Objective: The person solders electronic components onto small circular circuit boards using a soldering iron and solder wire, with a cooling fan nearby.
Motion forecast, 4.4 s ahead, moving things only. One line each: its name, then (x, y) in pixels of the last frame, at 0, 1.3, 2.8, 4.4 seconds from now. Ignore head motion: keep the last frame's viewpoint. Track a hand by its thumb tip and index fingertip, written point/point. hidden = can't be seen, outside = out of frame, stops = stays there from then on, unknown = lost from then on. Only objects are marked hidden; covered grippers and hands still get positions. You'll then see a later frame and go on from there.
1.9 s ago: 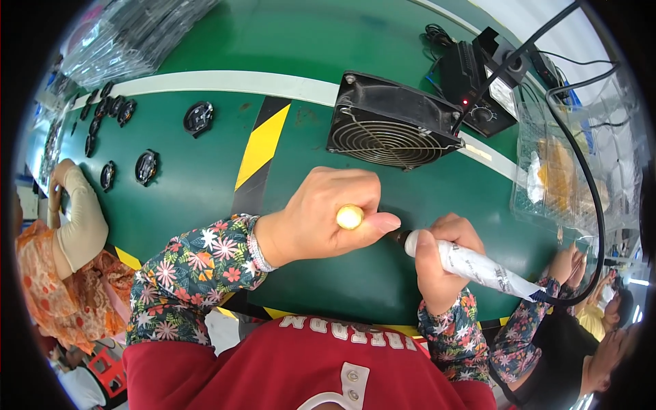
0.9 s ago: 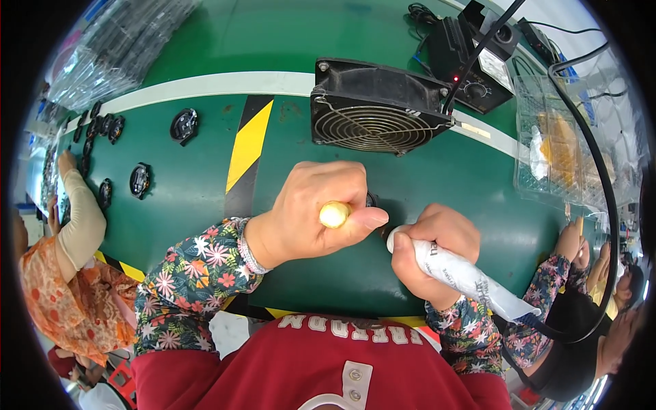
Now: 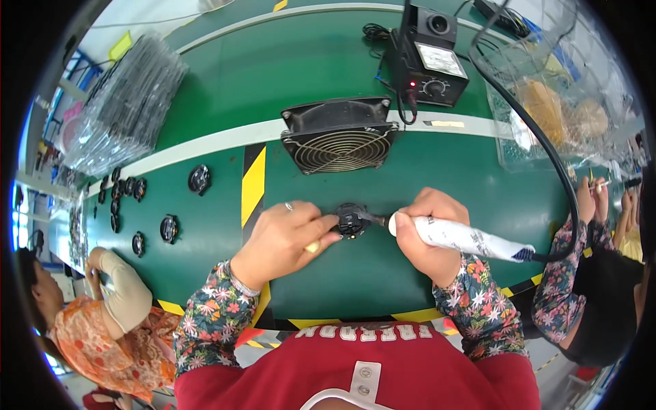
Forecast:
white-handled soldering iron: (453, 235) (466, 238) (464, 236) (450, 243)
yellow-handled pick tool: (312, 246) (248, 202) (315, 228) (318, 232)
round black watch case with circuit board: (351, 219) (563, 235) hidden hidden
left hand: (336, 237)/(338, 222) (260, 194)/(253, 191) (333, 247)/(338, 222) (361, 240)/(339, 228)
right hand: (403, 214)/(415, 220) (430, 212)/(438, 213) (405, 221)/(420, 223) (392, 224)/(410, 226)

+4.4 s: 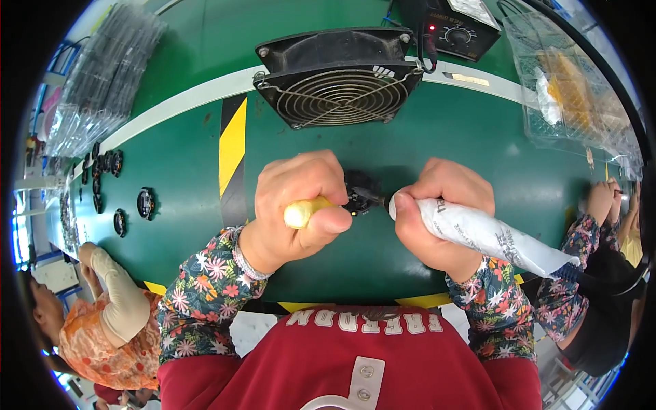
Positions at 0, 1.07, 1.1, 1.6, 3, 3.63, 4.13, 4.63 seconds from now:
white-handled soldering iron: (474, 230) (475, 230) (479, 230) (480, 223) (478, 228) (473, 247) (474, 239) (470, 235)
yellow-handled pick tool: (305, 211) (314, 207) (315, 206) hidden (317, 209) (321, 205) (314, 198) (314, 202)
right hand: (402, 198)/(425, 203) (409, 200)/(429, 208) (411, 199)/(431, 207) (419, 195)/(438, 202) (419, 200)/(438, 208) (412, 212)/(432, 214) (412, 205)/(429, 212) (406, 205)/(425, 210)

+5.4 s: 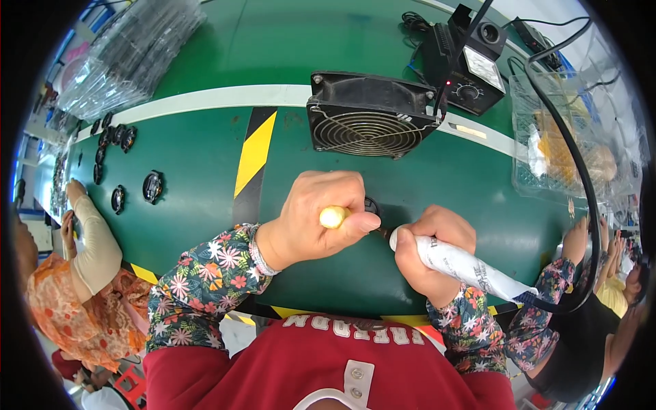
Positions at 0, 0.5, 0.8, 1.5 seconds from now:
white-handled soldering iron: (455, 263) (465, 253) (469, 239) (483, 243)
yellow-handled pick tool: (333, 216) (300, 233) (323, 235) (334, 234)
left hand: (385, 228)/(352, 217) (356, 242)/(336, 218) (346, 238)/(359, 218) (356, 231)/(365, 214)
right hand: (403, 231)/(420, 238) (421, 219)/(435, 231) (429, 207)/(440, 222) (444, 206)/(454, 215)

